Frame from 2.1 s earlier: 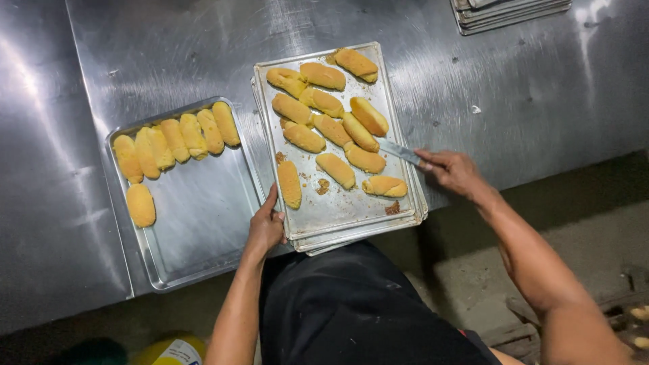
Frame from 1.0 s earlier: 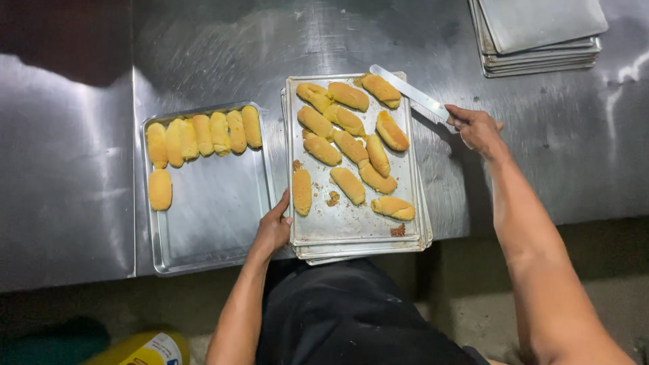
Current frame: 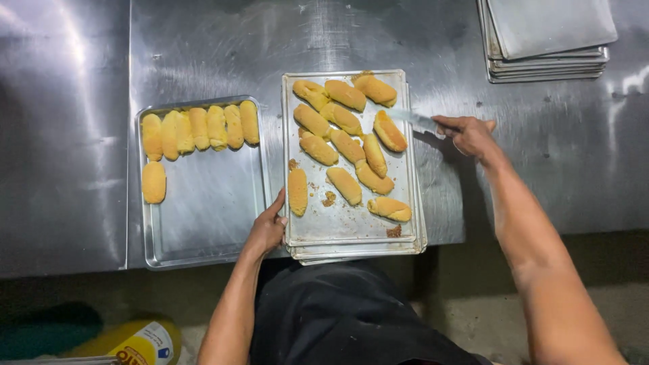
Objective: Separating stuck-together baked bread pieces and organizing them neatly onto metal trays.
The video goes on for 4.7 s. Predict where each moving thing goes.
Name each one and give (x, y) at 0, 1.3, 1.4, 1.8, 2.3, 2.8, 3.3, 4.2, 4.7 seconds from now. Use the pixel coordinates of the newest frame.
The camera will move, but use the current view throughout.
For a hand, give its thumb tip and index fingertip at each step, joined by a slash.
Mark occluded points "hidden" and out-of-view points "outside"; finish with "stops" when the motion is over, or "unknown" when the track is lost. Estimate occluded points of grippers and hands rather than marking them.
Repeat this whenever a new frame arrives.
long knife with wooden handle: (431, 124) (243, 162) (239, 161) (246, 169) (250, 168) (277, 203) (232, 202) (458, 183) (383, 189)
golden bread roll: (297, 191) (297, 191) (297, 191) (297, 191) (297, 191) (297, 191) (297, 191) (302, 179) (198, 196)
golden bread roll: (318, 149) (318, 149) (318, 149) (318, 149) (318, 149) (321, 199) (325, 156) stops
golden bread roll: (311, 121) (311, 121) (311, 121) (311, 121) (311, 121) (301, 158) (292, 115) stops
golden bread roll with split seam: (311, 94) (311, 94) (311, 94) (311, 94) (311, 94) (309, 127) (303, 84) stops
golden bread roll: (375, 89) (350, 119) stops
left hand: (286, 221)/(284, 190) (255, 190)/(248, 178) (245, 185)/(246, 177) (244, 191)/(241, 169) (242, 179)/(246, 159) (264, 218)/(269, 199) (211, 240)/(216, 228) (309, 199)/(289, 191) (194, 209)/(179, 204)
right hand: (452, 132)/(438, 117) (401, 180)/(411, 163) (393, 190)/(404, 172) (394, 195)/(404, 168) (393, 204)/(399, 170) (394, 205)/(397, 171) (396, 196)/(402, 166) (452, 216)/(469, 203) (303, 203)/(307, 191)

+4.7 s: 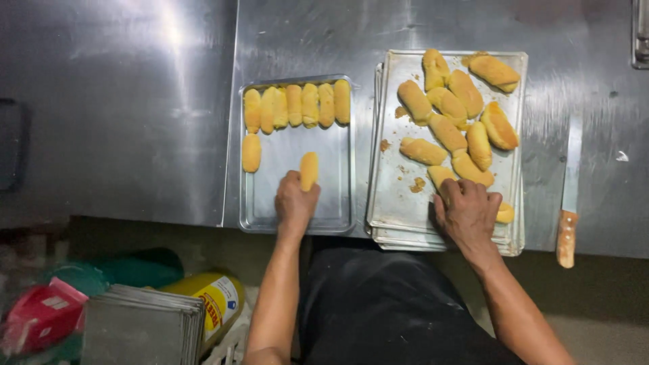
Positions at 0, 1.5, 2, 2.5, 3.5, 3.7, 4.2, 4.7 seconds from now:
golden bread roll: (308, 171) (257, 151) stops
golden bread roll: (444, 181) (272, 152) stops
golden bread roll: (423, 151) (423, 151) (411, 166) (354, 169) (294, 151) (286, 149) (275, 144) (275, 144)
golden bread roll: (500, 212) (500, 212) (463, 213) (462, 209) (289, 148) stops
golden bread roll: (415, 101) (415, 101) (415, 101) (415, 101) (415, 101) (415, 101) (396, 133) (345, 129)
golden bread roll: (479, 145) (479, 145) (479, 145) (479, 145) (479, 145) (479, 145) (479, 145) (449, 157)
golden bread roll: (472, 170) (472, 170) (472, 170) (472, 170) (472, 170) (451, 190) (433, 192) (417, 182)
left hand: (317, 183)/(304, 176) (262, 166)/(263, 154) (398, 178)/(409, 162) (360, 177)/(351, 159) (291, 173)/(292, 160) (294, 173)/(295, 157) (395, 129)/(406, 116) (343, 141)/(336, 125)
right hand: (435, 198)/(444, 188) (315, 169)/(321, 153) (477, 229)/(482, 207) (453, 220)/(477, 201) (334, 171)/(342, 159) (424, 187)/(434, 179) (429, 208)/(448, 198) (429, 172)/(444, 161)

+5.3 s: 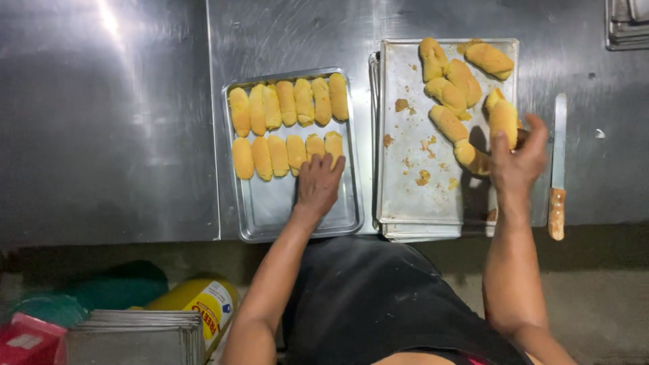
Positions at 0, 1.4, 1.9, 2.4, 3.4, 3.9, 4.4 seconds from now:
golden bread roll: (315, 148) (335, 143) hidden hidden (341, 159) stops
golden bread roll: (334, 148) (356, 143) (370, 138) (367, 135) (363, 150) stops
golden bread roll: (503, 124) (407, 165) (406, 174) (382, 136) (383, 142) stops
golden bread roll: (489, 60) (489, 60) (489, 60) (489, 60) (489, 60) (489, 60) (492, 88)
left hand: (337, 177)/(340, 158) (339, 176)/(333, 150) (383, 164)/(379, 132) (372, 162)/(372, 140) (309, 170)/(285, 132) (279, 190)/(259, 176) (297, 213)/(280, 204)
right hand: (496, 137)/(518, 119) (417, 170)/(414, 163) (414, 180)/(413, 173) (380, 155)/(389, 144) (336, 165)/(347, 128) (338, 172)/(351, 138) (491, 109)/(506, 91)

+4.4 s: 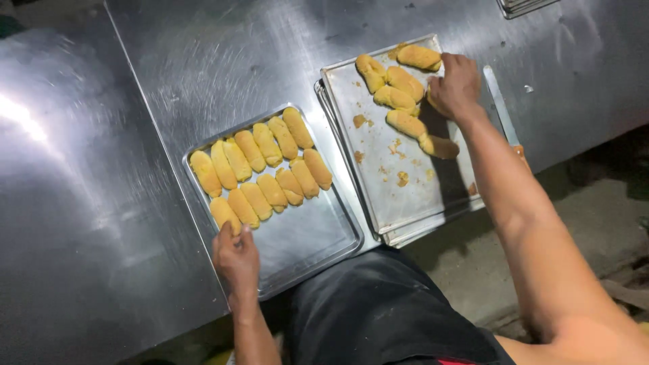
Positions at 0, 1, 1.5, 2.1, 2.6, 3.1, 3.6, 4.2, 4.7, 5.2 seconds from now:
golden bread roll with split seam: (371, 73) (433, 58) (223, 220) (215, 212) (215, 227) (197, 220) stops
golden bread roll: (420, 58) (642, 145) (314, 199) (220, 217) (198, 224) stops
golden bread roll: (406, 124) (406, 124) (406, 124) (406, 124) (406, 124) (406, 124) (406, 124) (406, 124) (419, 130) (256, 208)
golden bread roll: (439, 147) (439, 147) (439, 147) (439, 147) (439, 147) (415, 147) (419, 150) (421, 151) (449, 156) (265, 216)
golden bread roll: (394, 98) (394, 98) (394, 98) (394, 98) (394, 98) (394, 98) (389, 100) (353, 129) (348, 124) (348, 124)
left hand: (249, 227)/(230, 221) (405, 75)/(404, 54) (242, 214)/(209, 207) (248, 227)/(224, 201) (235, 239)/(213, 218) (320, 171)/(314, 147) (374, 109)/(381, 92) (360, 152)/(354, 127) (420, 141)/(422, 134) (258, 213)/(232, 200)
right hand: (433, 76)/(444, 53) (565, 159)/(578, 146) (330, 196)/(332, 165) (262, 218)/(270, 192) (259, 229)/(263, 202) (417, 168)/(425, 144) (418, 171)/(429, 142) (411, 159)/(425, 134) (447, 169)/(459, 156) (281, 217)/(291, 192)

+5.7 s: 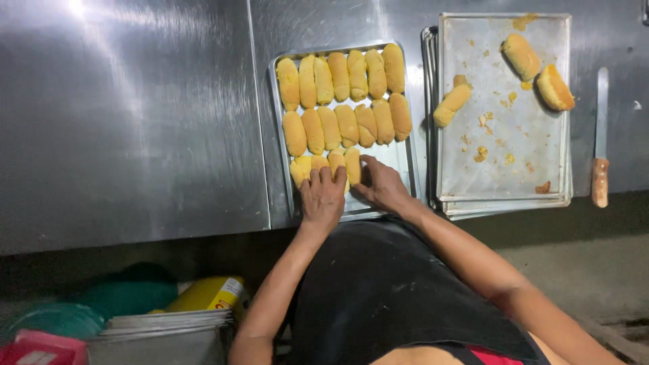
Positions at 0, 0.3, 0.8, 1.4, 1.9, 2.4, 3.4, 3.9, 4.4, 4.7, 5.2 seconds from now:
golden bread roll: (338, 167) (343, 165) (318, 170) stops
golden bread roll: (353, 166) (340, 164) stops
golden bread roll: (452, 104) (452, 104) (437, 101) (368, 168) (354, 158) (348, 155) (349, 177) stops
golden bread roll with browned edge: (555, 88) (555, 88) (539, 83) (412, 160) (370, 162) (371, 162) (363, 171) (363, 187) stops
golden bread roll: (521, 56) (521, 56) (521, 56) (521, 56) (521, 56) (521, 56) (389, 159) (387, 172) (371, 170) stops
left hand: (336, 186)/(339, 170) (367, 194)/(362, 167) (436, 127)/(429, 110) (365, 195)/(375, 167) (363, 190)/(368, 166) (354, 178)/(359, 160) (373, 192)/(376, 176) (362, 197)/(367, 181) (294, 221)/(279, 188) (304, 235)/(282, 208) (500, 297)/(513, 278)
right hand: (355, 185)/(361, 157) (421, 165)/(434, 144) (523, 106)/(544, 84) (415, 165)/(420, 142) (378, 180)/(384, 155) (458, 136)/(467, 118) (383, 169)/(398, 155) (389, 184)/(393, 168) (362, 209)/(367, 173) (367, 221)/(373, 190) (583, 354)/(614, 351)

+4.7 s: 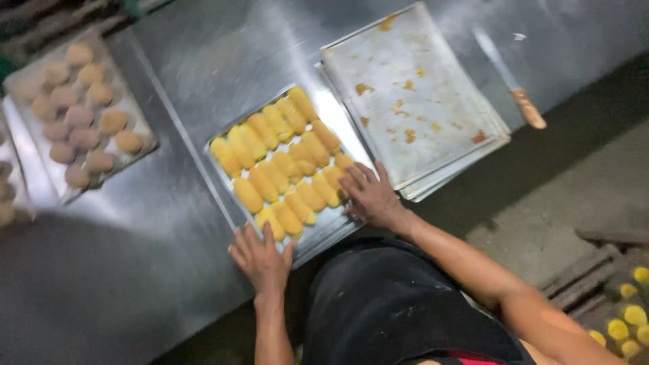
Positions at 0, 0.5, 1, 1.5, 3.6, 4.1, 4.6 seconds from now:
left hand: (295, 241)/(265, 222) (493, 241)/(496, 218) outside outside outside/(639, 234) (613, 278)/(602, 251) (505, 290)/(496, 263)
right hand: (350, 209)/(344, 178) (596, 274)/(624, 260) outside outside unknown

